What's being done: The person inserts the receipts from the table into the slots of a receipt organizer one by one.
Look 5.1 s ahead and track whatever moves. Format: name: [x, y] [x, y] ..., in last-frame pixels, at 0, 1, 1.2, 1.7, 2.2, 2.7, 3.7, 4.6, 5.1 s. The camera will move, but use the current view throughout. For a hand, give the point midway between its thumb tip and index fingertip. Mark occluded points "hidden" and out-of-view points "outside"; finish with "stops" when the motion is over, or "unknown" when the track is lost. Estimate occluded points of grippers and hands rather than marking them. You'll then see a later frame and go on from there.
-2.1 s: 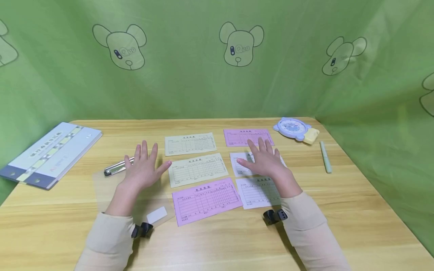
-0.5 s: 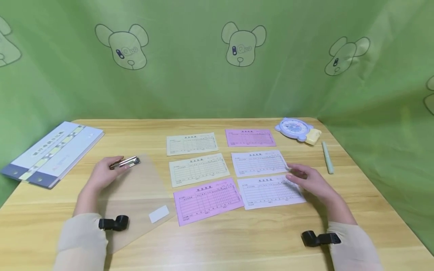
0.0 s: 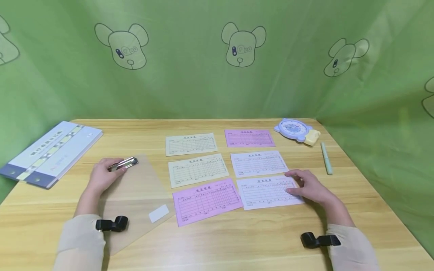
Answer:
white paper receipt: [270, 191] [282, 183] [276, 177] [220, 159] [170, 177] [141, 187] [127, 184] [124, 176] [123, 175]
right hand: [295, 181] [312, 176] [307, 170] [256, 156] [206, 165] [180, 173] [162, 176] [160, 170] [160, 167]

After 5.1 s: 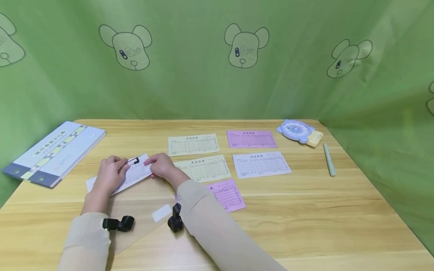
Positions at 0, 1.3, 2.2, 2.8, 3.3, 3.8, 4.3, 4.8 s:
pink paper receipt: [220, 196] [220, 196] [220, 196] [206, 201] [208, 203] [213, 202] [204, 180] [162, 184]
right hand: [162, 168] [187, 177] [243, 186] [240, 189] [240, 188] [249, 187] [243, 168] [201, 169]

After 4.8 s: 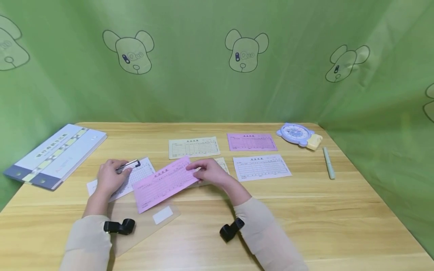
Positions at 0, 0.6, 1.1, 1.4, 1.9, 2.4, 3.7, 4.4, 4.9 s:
pink paper receipt: [165, 184] [139, 189] [130, 186] [130, 185] [129, 185] [129, 184] [128, 178] stops
right hand: [202, 171] [177, 176] [165, 179] [165, 178] [165, 178] [166, 177] [166, 174] [184, 168] [224, 155]

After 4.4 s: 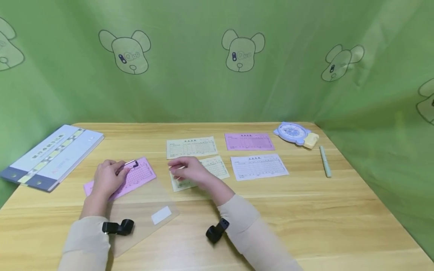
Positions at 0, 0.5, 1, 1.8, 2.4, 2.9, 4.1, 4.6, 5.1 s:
white paper receipt: [259, 166] [259, 166] [259, 166] [259, 166] [258, 165] [262, 162] [243, 154] [196, 156] [161, 182]
right hand: [181, 168] [221, 154] [256, 150] [286, 157] [285, 160] [289, 160] [276, 154] [235, 152] [197, 167]

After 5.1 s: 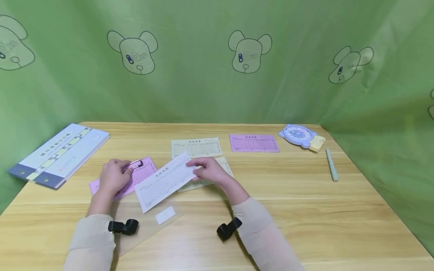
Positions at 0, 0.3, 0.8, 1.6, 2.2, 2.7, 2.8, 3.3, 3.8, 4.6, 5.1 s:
white paper receipt: [166, 182] [150, 187] [136, 187] [132, 183] [129, 177] stops
right hand: [202, 168] [187, 173] [169, 177] [166, 177] [164, 172] [163, 170] [164, 170] [172, 173] [206, 162] [234, 160] [232, 164]

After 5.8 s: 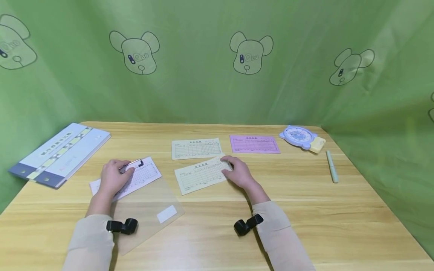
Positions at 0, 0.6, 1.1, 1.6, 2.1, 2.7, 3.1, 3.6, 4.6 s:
pale yellow paper receipt: [203, 174] [204, 171] [194, 164] [166, 177] [145, 185] [133, 181] [134, 180] [131, 176] [131, 176]
right hand: [233, 164] [237, 164] [230, 161] [206, 167] [184, 173] [168, 176] stops

